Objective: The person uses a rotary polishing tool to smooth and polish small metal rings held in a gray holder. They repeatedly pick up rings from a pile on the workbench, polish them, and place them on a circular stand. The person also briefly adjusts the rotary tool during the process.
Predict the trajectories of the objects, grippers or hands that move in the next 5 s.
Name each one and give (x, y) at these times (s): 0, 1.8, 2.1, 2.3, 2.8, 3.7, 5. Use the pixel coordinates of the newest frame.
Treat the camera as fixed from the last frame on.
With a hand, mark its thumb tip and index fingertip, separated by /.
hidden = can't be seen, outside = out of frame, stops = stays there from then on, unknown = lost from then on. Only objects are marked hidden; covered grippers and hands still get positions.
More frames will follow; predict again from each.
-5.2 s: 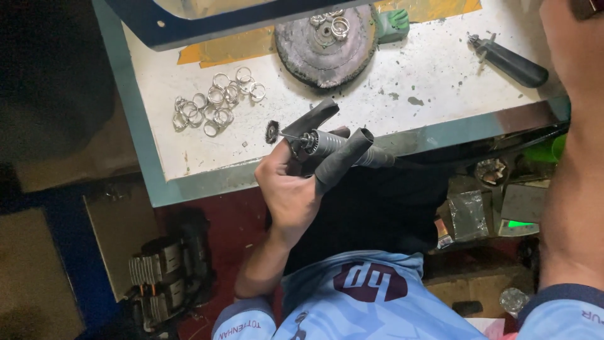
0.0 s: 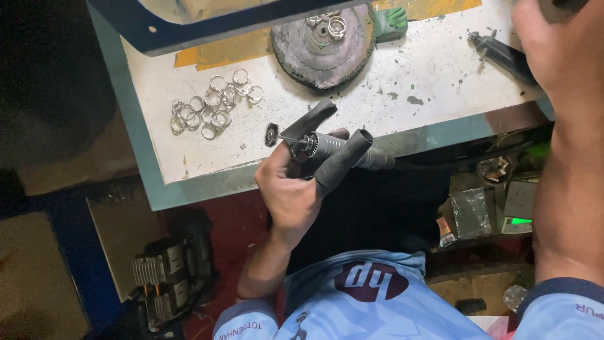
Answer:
gray rotary polishing handpiece: (329, 147) (331, 147) (330, 147) (329, 147) (330, 145) (334, 144) (313, 139)
left hand: (339, 154)/(326, 135) (346, 153)/(328, 124) (346, 151)/(325, 124) (346, 151)/(326, 122) (354, 144)/(327, 107) (356, 145)/(329, 110) (331, 138)/(319, 132)

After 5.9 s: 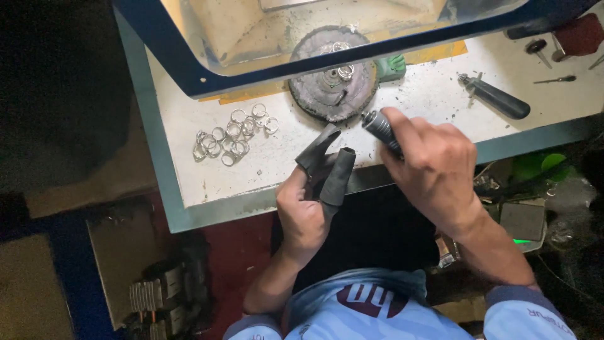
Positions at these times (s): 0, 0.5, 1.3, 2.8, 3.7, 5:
gray rotary polishing handpiece: (385, 130) (383, 48) (373, 19) (400, 129) (396, 166) (356, 163)
left hand: (346, 166)/(341, 154) (342, 170)/(326, 139) (339, 169)/(327, 143) (335, 50)/(339, 18) (364, 185)/(343, 140) (384, 189)/(368, 166)
right hand: (381, 144)/(385, 113) (391, 65)/(400, 46) (367, 35)/(377, 10) (392, 146)/(390, 141) (377, 180)/(382, 159) (482, 107)/(490, 81)

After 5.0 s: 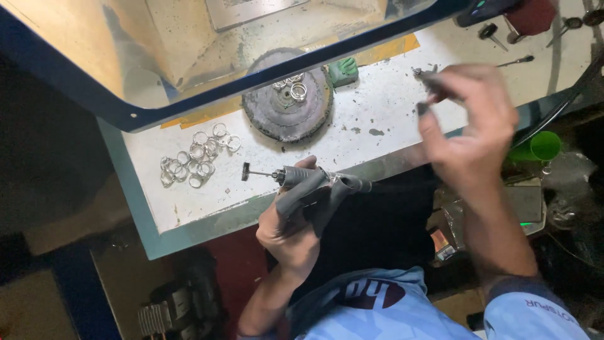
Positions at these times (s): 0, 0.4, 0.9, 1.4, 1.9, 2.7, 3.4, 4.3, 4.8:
black-handled chuck key: (442, 88) (442, 88) (442, 88) (442, 88) (458, 91) (449, 71) stops
right hand: (425, 106)/(429, 80) (483, 12)/outside (482, 2)/outside (457, 39)/(494, 16) (442, 78)/(471, 52) (466, 55)/(481, 44) (455, 65)/(474, 50) stops

